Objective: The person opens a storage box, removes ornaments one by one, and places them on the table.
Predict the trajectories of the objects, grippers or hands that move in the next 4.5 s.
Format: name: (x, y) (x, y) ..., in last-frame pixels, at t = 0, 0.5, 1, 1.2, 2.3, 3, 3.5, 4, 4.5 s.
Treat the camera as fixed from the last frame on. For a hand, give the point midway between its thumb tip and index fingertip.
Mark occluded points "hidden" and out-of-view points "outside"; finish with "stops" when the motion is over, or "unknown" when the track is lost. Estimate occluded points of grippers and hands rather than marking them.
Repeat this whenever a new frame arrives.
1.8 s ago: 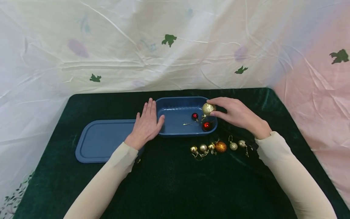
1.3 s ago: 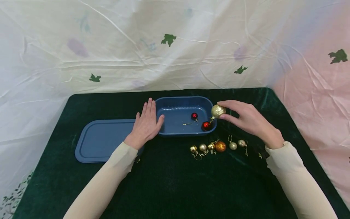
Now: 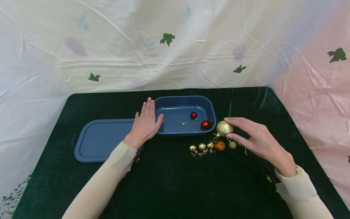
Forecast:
large gold glitter ball ornament: (225, 128) (219, 138) (211, 147) (208, 153) (197, 163) stops
right hand: (228, 130) (222, 139) (215, 148) (210, 152) (198, 165) (205, 148) (207, 128) (202, 115) (196, 111)

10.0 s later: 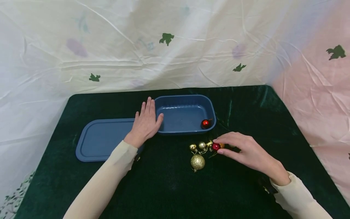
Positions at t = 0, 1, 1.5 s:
small dark red ball ornament: (216, 147) (210, 159) (208, 160)
right hand: (218, 148) (212, 159) (209, 161)

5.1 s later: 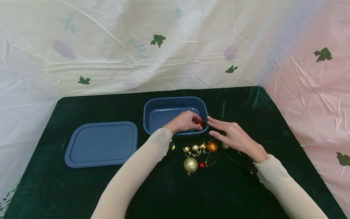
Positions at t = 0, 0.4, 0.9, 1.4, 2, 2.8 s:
medium shiny red ball ornament: (199, 125) (197, 123) (191, 120) (183, 126) (176, 145) (176, 158)
left hand: (203, 125) (200, 122) (194, 120) (185, 126) (178, 144) (178, 158)

